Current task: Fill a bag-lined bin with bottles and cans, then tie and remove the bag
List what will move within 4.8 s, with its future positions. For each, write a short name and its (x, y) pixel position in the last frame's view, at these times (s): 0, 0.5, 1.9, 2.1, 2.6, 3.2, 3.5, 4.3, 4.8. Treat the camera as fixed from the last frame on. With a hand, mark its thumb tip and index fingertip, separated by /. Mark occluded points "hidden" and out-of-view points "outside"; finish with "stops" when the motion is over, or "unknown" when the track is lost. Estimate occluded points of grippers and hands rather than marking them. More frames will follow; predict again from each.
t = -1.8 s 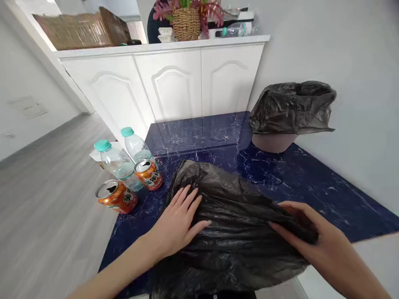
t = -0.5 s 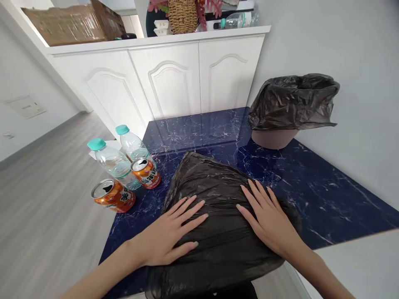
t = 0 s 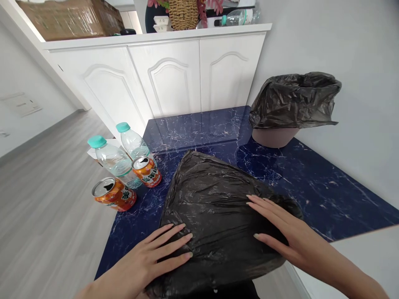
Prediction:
folded black plastic bag: (221, 228) (225, 204) (225, 193) (226, 193) (235, 192) (227, 214) (251, 209) (260, 193) (256, 192)
left hand: (155, 277)/(196, 256) (189, 180)/(187, 191) (198, 193)/(198, 175) (191, 203)/(194, 184) (179, 202)/(184, 188) (220, 292)/(230, 284) (240, 253)/(256, 225) (270, 219)/(274, 190) (258, 218)/(264, 193)
right hand: (257, 235)/(246, 205) (271, 229)/(257, 218) (244, 200)/(236, 182) (253, 192)/(244, 172) (190, 220)/(186, 214) (246, 227)/(239, 228) (286, 209)/(269, 201) (262, 187)/(258, 167) (251, 188)/(249, 171)

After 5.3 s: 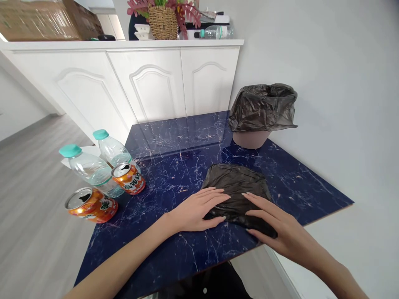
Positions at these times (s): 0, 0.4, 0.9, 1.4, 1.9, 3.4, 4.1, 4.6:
folded black plastic bag: (238, 191) (239, 193) (236, 197) (226, 191) (227, 191) (281, 162) (275, 161) (275, 161)
left hand: (224, 221)/(233, 199) (223, 212)/(225, 207) (216, 186)/(215, 188) (204, 185)/(205, 175) (200, 186)/(202, 177) (196, 193)/(196, 187) (199, 200)/(201, 187) (198, 202)/(203, 186)
right hand: (252, 228)/(244, 217) (263, 213)/(261, 220) (252, 193)/(250, 196) (238, 182)/(239, 182) (206, 204)/(206, 185) (269, 163)/(269, 153) (208, 159)/(203, 160) (203, 162)/(197, 158)

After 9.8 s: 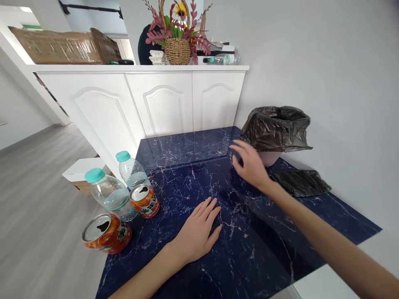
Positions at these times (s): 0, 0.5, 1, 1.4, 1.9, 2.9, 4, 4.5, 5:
small mauve bin: (269, 151) (263, 149) (244, 158) (237, 195) (231, 201) (237, 194) stops
black bin liner bag: (276, 129) (270, 129) (250, 138) (240, 178) (233, 184) (238, 177) (249, 169) stops
clear bottle with teal cap: (132, 172) (132, 172) (132, 172) (132, 172) (132, 172) (132, 172) (142, 143) (216, 127) (217, 168)
left hand: (221, 229)/(223, 210) (220, 229)/(222, 210) (218, 225)/(223, 209) (191, 196)/(193, 189) (189, 196)/(191, 187) (175, 147)/(190, 145) (139, 129)/(131, 116) (222, 100)/(225, 42) (230, 153)/(231, 150)
right hand: (234, 157)/(228, 147) (266, 125)/(270, 119) (256, 131)/(254, 135) (266, 182)/(262, 174) (282, 178)/(274, 153) (265, 216)/(258, 207) (263, 218)/(256, 213) stops

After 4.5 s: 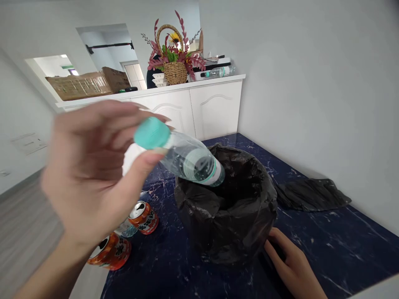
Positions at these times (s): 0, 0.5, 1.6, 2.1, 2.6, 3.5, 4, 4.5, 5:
clear bottle with teal cap: (187, 158) (206, 188) (208, 202) stops
clear bottle with teal cap: (125, 228) (125, 228) (125, 228) (157, 191) (184, 161) (234, 201) stops
orange soda can: (144, 218) (144, 218) (144, 218) (144, 218) (144, 218) (144, 218) (144, 218) (151, 213) (200, 163)
left hand: (167, 151)/(153, 114) (206, 179)/(210, 174) (112, 198)/(117, 185) unknown

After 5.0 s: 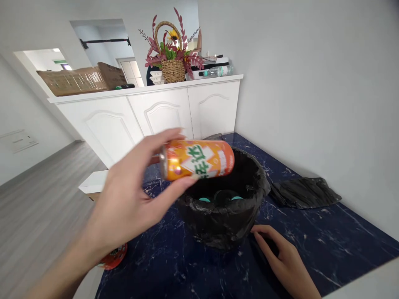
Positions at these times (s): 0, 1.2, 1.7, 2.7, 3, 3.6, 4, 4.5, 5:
orange soda can: (198, 160) (196, 185) stops
orange soda can: (113, 257) (113, 247) (124, 214) (223, 180) stops
left hand: (192, 177)/(182, 132) (127, 237)/(128, 221) (131, 207)/(123, 201) (177, 144)/(182, 136) (172, 148)/(179, 148) (181, 156)/(180, 158) (169, 155)/(159, 155) (158, 148)/(148, 149) (169, 160)/(164, 146)
right hand: (256, 235)/(251, 229) (255, 235)/(251, 230) (255, 234)/(250, 230) (255, 233)/(250, 228) (254, 233)/(249, 228) (263, 171)/(265, 168) (299, 155)/(317, 147) (303, 168)/(308, 170) (284, 172)/(288, 156)

